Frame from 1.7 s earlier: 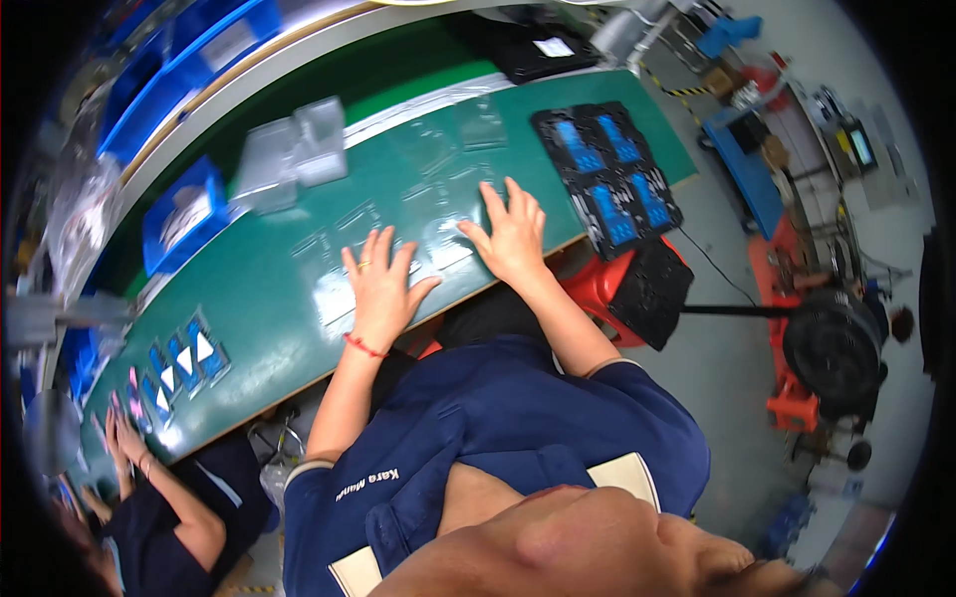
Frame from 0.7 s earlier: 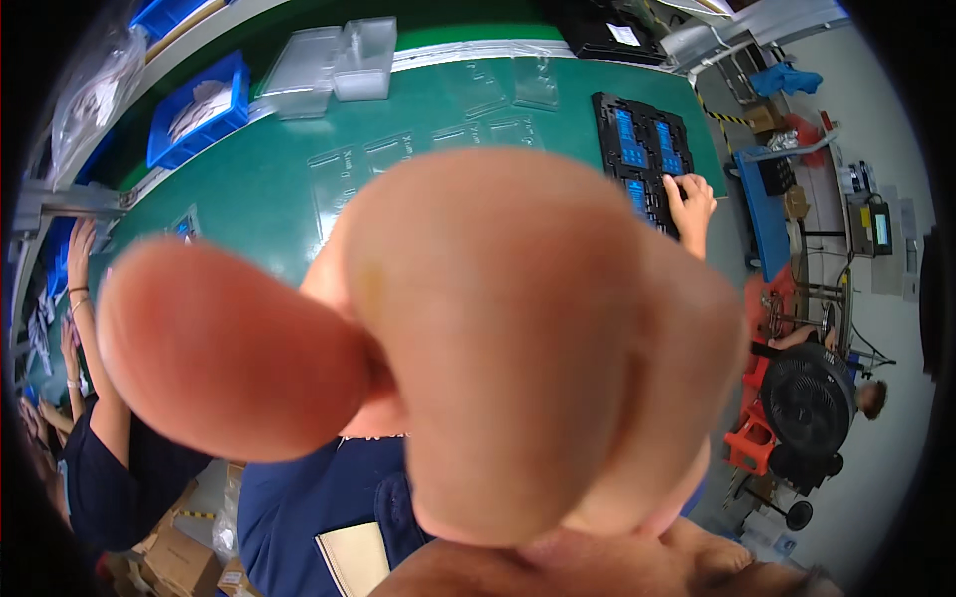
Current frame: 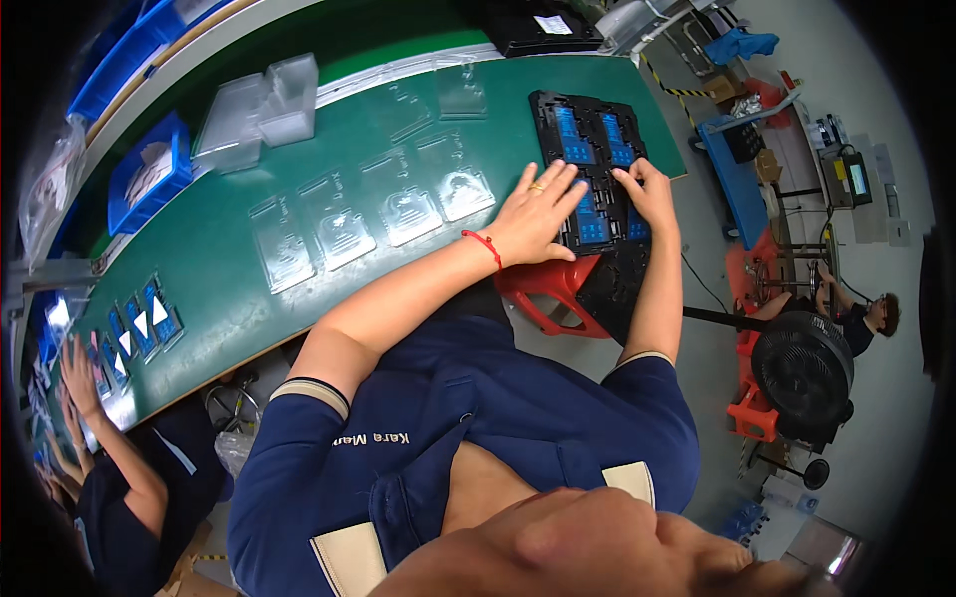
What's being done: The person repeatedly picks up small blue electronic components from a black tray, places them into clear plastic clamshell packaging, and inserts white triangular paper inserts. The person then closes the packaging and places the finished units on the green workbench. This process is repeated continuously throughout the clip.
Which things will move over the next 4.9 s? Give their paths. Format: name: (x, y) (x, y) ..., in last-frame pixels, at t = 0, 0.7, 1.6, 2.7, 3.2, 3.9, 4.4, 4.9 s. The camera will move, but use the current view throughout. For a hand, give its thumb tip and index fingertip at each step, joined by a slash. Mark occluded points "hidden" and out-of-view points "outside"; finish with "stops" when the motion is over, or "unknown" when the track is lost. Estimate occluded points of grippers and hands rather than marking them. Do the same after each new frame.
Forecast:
blue electronic component: (636, 218) hidden hidden (338, 226) (284, 220) (259, 257) stops
blue electronic component: (589, 218) hidden hidden hidden (240, 299) (348, 193) (309, 208) (309, 208)
blue electronic component: (617, 139) (617, 139) hidden hidden (191, 341) (207, 317) (252, 290) (314, 248)
blue electronic component: (572, 134) (572, 134) (578, 151) hidden (221, 317) (247, 278) (304, 250) (336, 231)
left hand: (569, 255)/(584, 184) (573, 257)/(561, 177) (571, 256)/(562, 176) (393, 247)/(397, 214) (261, 309)/(256, 271) (292, 275)/(296, 243) (348, 257)/(361, 235) (364, 241)/(383, 230)
right hand: (615, 171)/(637, 180) (573, 164)/(597, 173) (545, 118)/(559, 108) (333, 209)/(330, 176) (284, 193)/(280, 177) (331, 173)/(326, 154) (330, 213)/(324, 191) (388, 187)/(399, 155)

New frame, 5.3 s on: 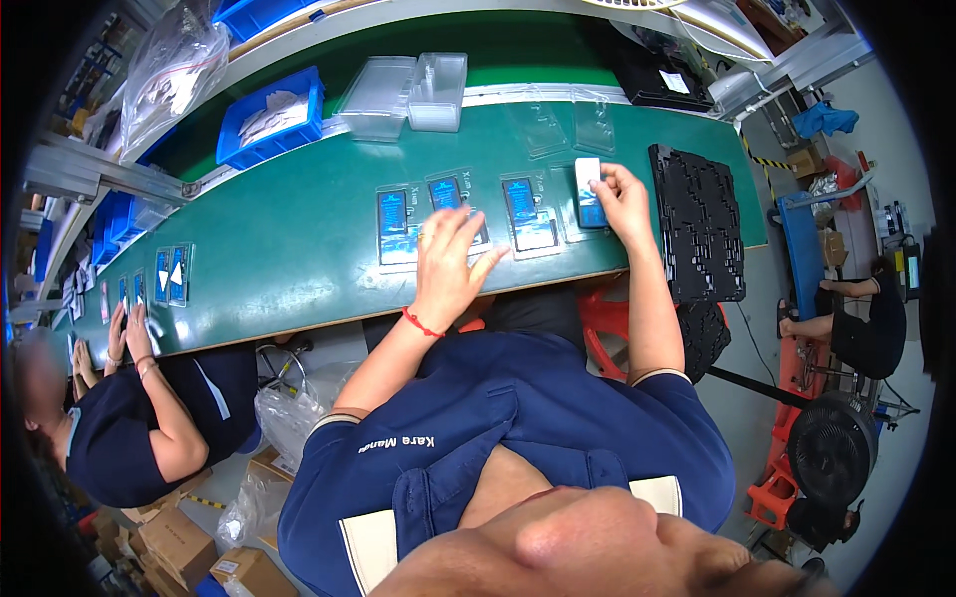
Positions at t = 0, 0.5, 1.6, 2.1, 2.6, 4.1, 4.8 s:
clear plastic clamshell: (396, 227) (320, 241) (266, 241) (266, 241) (266, 241) (266, 241) (259, 247)
clear plastic clamshell: (451, 204) (371, 217) (338, 228) (338, 228) (338, 228) (338, 228) (297, 227)
clear plastic clamshell: (530, 215) (530, 215) (530, 215) (530, 215) (530, 215) (530, 215) (339, 239)
clear plastic clamshell: (580, 203) (471, 206) (444, 206) (452, 200) (452, 200) (444, 201) (384, 208)
blue electronic component: (394, 225) (309, 244) (260, 245) stops
blue electronic component: (447, 200) (366, 210) (328, 234) (328, 234) (328, 234) (328, 234) (292, 220)
blue electronic component: (526, 213) (526, 213) (526, 213) (526, 213) (526, 213) (526, 213) (336, 232)
blue electronic component: (590, 194) (472, 200) (443, 204) (450, 200) (450, 200) (440, 199) (380, 198)
white triangular paper insert: hidden hidden hidden (296, 233) (290, 242) (281, 237) (262, 253)
white triangular paper insert: hidden hidden hidden (288, 224) (272, 266) (341, 235) (259, 254)
white triangular paper insert: hidden hidden hidden (275, 231) (257, 274) (387, 232) (338, 241)
white triangular paper insert: hidden hidden (244, 120) (270, 242) (248, 285) hidden (384, 227)
left hand: (500, 252)/(481, 212) (419, 228)/(378, 193) (238, 116)/(241, 118) (291, 226)/(290, 217) (260, 267)/(262, 262) (313, 171)/(316, 157) (347, 242)/(304, 210)
right hand: (589, 184)/(593, 170) (472, 197)/(484, 169) (449, 194)/(457, 173) (302, 217)/(307, 214) (295, 232)/(298, 222) (449, 220)/(446, 207) (379, 283)/(358, 230)

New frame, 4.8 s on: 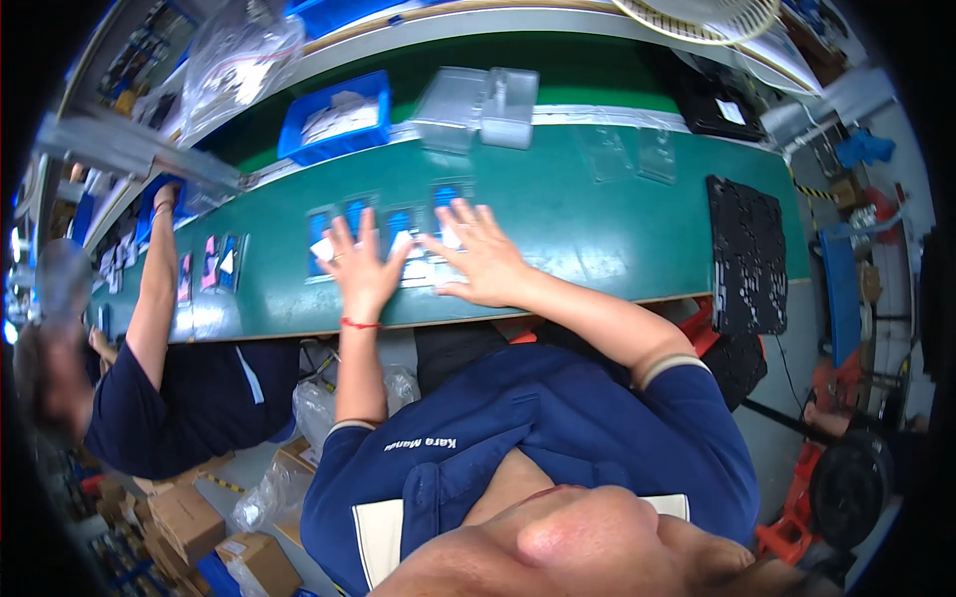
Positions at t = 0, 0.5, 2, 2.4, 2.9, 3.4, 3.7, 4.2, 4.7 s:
clear plastic clamshell: (321, 243) (232, 261) (254, 258) stops
clear plastic clamshell: (360, 227) (263, 253) (282, 237) stops
clear plastic clamshell: (403, 243) (312, 237) stops
clear plastic clamshell: (451, 216) (356, 230) stops
blue electronic component: (320, 239) (233, 256) (253, 254) stops
blue electronic component: (357, 219) (261, 251) (280, 233) stops
blue electronic component: (400, 236) (312, 230) (314, 237) stops
blue electronic component: (448, 206) (352, 227) stops
white triangular paper insert: (323, 249) (230, 264) (255, 261) stops
white triangular paper insert: (317, 250) (262, 260) (286, 248) stops
white triangular paper insert: (402, 245) hidden (314, 244) stops
white triangular paper insert: (451, 236) (359, 241) stops
clear plastic clamshell: (656, 155) (656, 155) (656, 155) (666, 147) (594, 213) (570, 209) (588, 211) stops
clear plastic clamshell: hidden hidden hidden hidden (601, 219) (669, 195) (692, 207) stops
clear plastic clamshell: (605, 154) (605, 154) (605, 154) (605, 154) (605, 154) (605, 154) (595, 146) (541, 205) (560, 210)
left hand: (408, 247)/(366, 211) (313, 229)/(285, 218) (542, 221)/(543, 214) (542, 209)/(543, 205) (575, 210)/(579, 212) (544, 199)/(548, 206) (540, 193)/(531, 171) (487, 135)/(465, 110) (461, 139)/(461, 108)
right hand: (439, 290)/(423, 236) (563, 210)/(580, 171) (772, 334)/(777, 342) (632, 143)/(666, 133) (583, 228)/(600, 192) (650, 198)/(676, 181) (588, 159)/(616, 136) (533, 235)/(553, 200) (493, 133)/(507, 103)

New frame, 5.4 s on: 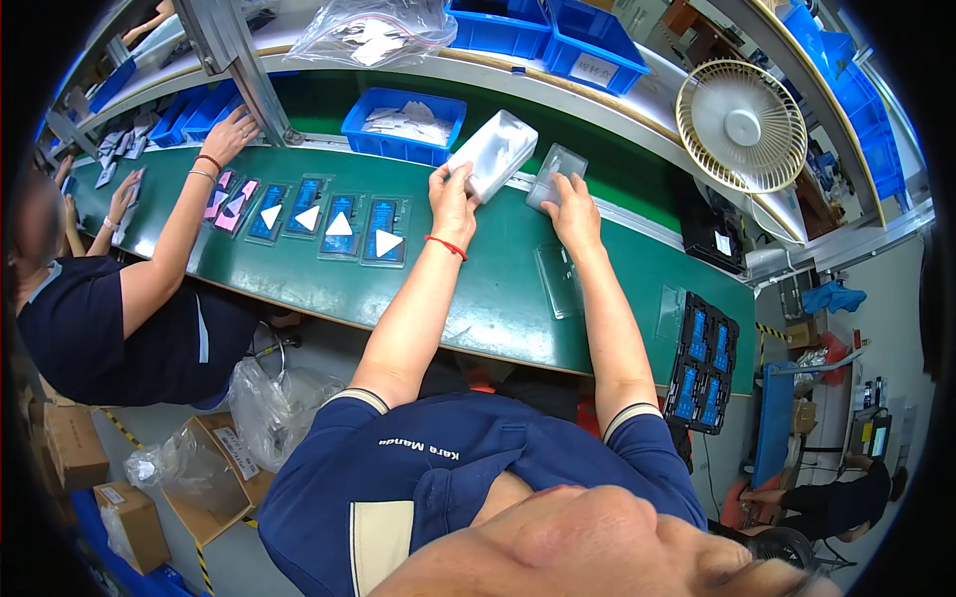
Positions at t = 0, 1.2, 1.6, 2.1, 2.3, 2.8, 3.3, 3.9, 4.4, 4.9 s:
small stack of clear clamshells: (557, 176) (577, 169) stops
clear plastic clamshell: (568, 281) (568, 281) (568, 281) (568, 281) (568, 281) (568, 281) (568, 281) (608, 300) (615, 287) (609, 289)
clear plastic clamshell: hidden hidden hidden (548, 265) (555, 277) (553, 284) (516, 277) (546, 292) (532, 283) (535, 282)
clear plastic clamshell: hidden hidden hidden (525, 235) (527, 278) (490, 305) (476, 276) (505, 268) (488, 262) (490, 265)
left hand: (471, 162)/(451, 159) (506, 189)/(478, 153) (506, 188)/(481, 146) (493, 195)/(482, 158) (498, 244)/(507, 219) (473, 280)/(500, 249) (506, 288)/(510, 259) (534, 332)/(539, 291) (512, 322)/(517, 287) (514, 305)/(515, 279)
right hand: (550, 203)/(559, 175) (488, 160)/(522, 156) (497, 151)/(509, 152) (500, 276)/(531, 249) (503, 303)/(532, 278) (504, 301)/(513, 277) (516, 294)/(544, 268) (591, 317)/(619, 293) (568, 318)/(611, 288) (712, 368)/(717, 378)

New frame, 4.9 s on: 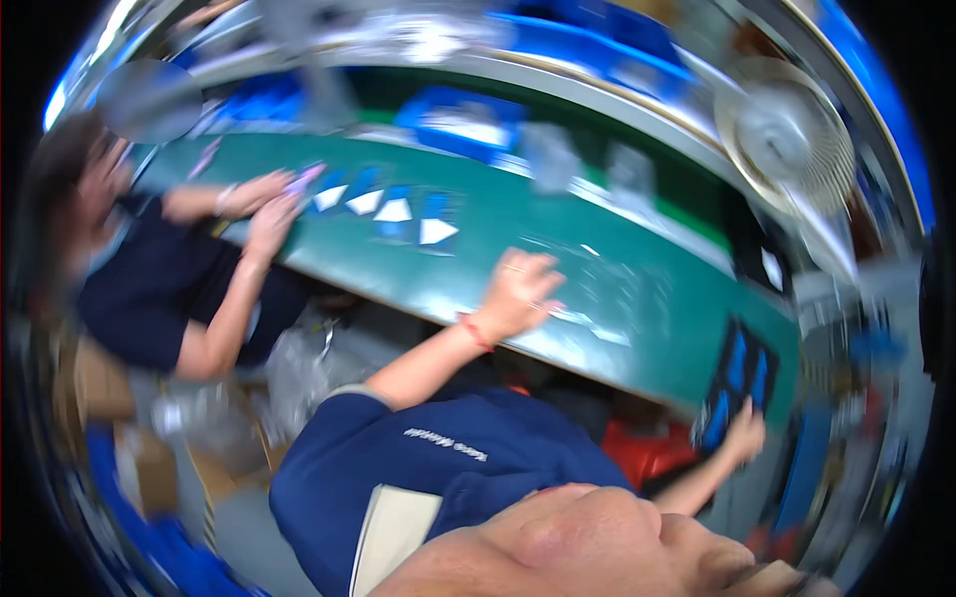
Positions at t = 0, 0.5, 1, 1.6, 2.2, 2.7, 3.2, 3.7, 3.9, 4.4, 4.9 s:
left hand: (556, 306)/(559, 280) (566, 297)/(565, 278) (569, 293)/(565, 282) (560, 290)/(556, 285) (687, 409)/(702, 398) (693, 398)/(712, 378) (693, 407)/(710, 385) (693, 405)/(710, 379) (702, 396)/(710, 382) (707, 382)/(713, 377) (705, 386)/(708, 380)
right hand: (749, 399)/(753, 411) (751, 389)/(760, 403) (756, 395)/(760, 416) (716, 383)/(730, 406) (720, 330)/(739, 354) (715, 336)/(729, 350) (725, 345)/(733, 359) (763, 314)/(769, 312) (762, 314)/(769, 316) (759, 307)/(769, 310) (757, 308)/(771, 321)

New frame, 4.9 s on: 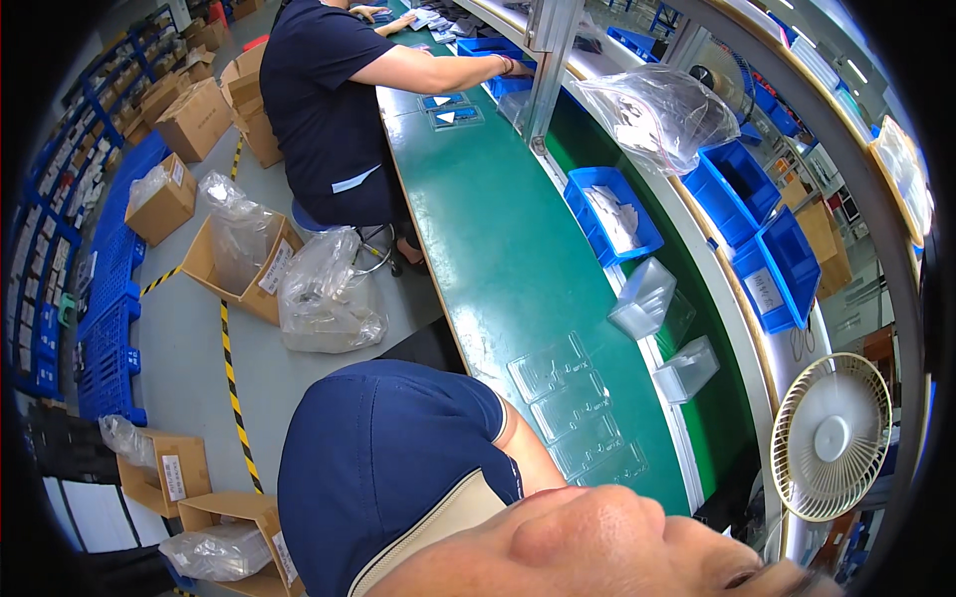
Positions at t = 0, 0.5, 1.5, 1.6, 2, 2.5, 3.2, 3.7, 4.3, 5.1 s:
clear plastic clamshell: (615, 464) (615, 464) (615, 464) (615, 464) (615, 464) (615, 464) (615, 464) (615, 464) (615, 464) (591, 446)
clear plastic clamshell: (569, 403) (569, 403) (569, 403) (569, 403) (569, 403) (569, 403) (569, 403) (569, 403) (569, 403) (559, 365)
blue electronic component: hidden hidden hidden hidden (559, 439) (580, 385) (556, 333) stops
blue electronic component: hidden hidden hidden hidden hidden (506, 366) (546, 400) (575, 390) (575, 390) (566, 359)
blue electronic component: hidden hidden hidden hidden hidden (509, 364) (524, 377) (541, 397) (577, 443) (571, 407)
blue electronic component: hidden hidden hidden hidden hidden (505, 350) (516, 359) (526, 377) (543, 383) (590, 444)
left hand: (583, 573)/(591, 571) (588, 572)/(597, 571) (588, 588)/(647, 556) (598, 581)/(651, 539) (573, 482)/(585, 484) (507, 371)/(532, 374) (514, 398)/(541, 381) (521, 412)/(549, 386) (538, 414)/(560, 389) (539, 422)/(574, 394)
right hand: (683, 557)/(683, 577) (685, 539)/(689, 542) (703, 551)/(703, 565) (684, 539)/(683, 556) (598, 437)/(623, 421) (615, 389)/(625, 380) (564, 399)/(584, 378) (562, 398)/(595, 389) (585, 436)/(618, 436) (578, 440)/(611, 446)

